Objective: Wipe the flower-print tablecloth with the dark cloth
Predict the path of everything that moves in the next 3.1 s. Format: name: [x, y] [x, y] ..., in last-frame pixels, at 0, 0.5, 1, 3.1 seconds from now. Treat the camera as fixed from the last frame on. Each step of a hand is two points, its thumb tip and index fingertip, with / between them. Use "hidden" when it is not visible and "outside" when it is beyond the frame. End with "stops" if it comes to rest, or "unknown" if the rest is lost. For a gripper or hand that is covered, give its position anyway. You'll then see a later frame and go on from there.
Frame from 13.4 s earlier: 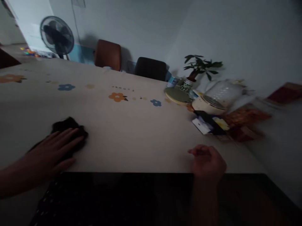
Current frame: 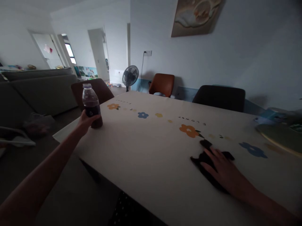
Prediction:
dark cloth: [211, 162] [144, 131] [117, 115] [154, 113]
left hand: [100, 114]/[93, 110] [95, 116]/[95, 111] [79, 112]/[75, 110] [85, 119]/[80, 121]
right hand: [201, 163]/[203, 152] [136, 133]/[139, 124] [109, 116]/[115, 111] [147, 110]/[152, 107]

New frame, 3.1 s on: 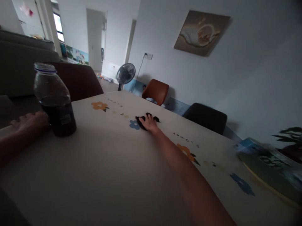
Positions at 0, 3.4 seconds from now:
dark cloth: [147, 122] [160, 130]
right hand: [140, 118]/[145, 115] [157, 128]/[160, 124]

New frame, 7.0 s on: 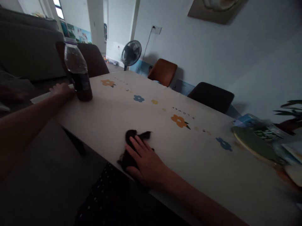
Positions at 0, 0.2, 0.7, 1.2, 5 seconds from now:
dark cloth: [134, 149] [97, 133] [58, 109] [71, 116] hidden
right hand: [126, 169]/[125, 146] [84, 149]/[86, 130] [35, 109]/[47, 103] [59, 122]/[65, 115] unknown

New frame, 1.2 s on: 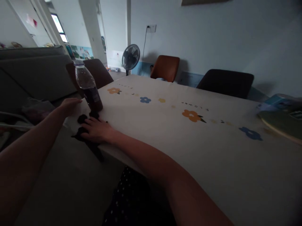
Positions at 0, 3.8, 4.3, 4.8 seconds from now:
dark cloth: [88, 127] hidden [125, 93] [143, 105]

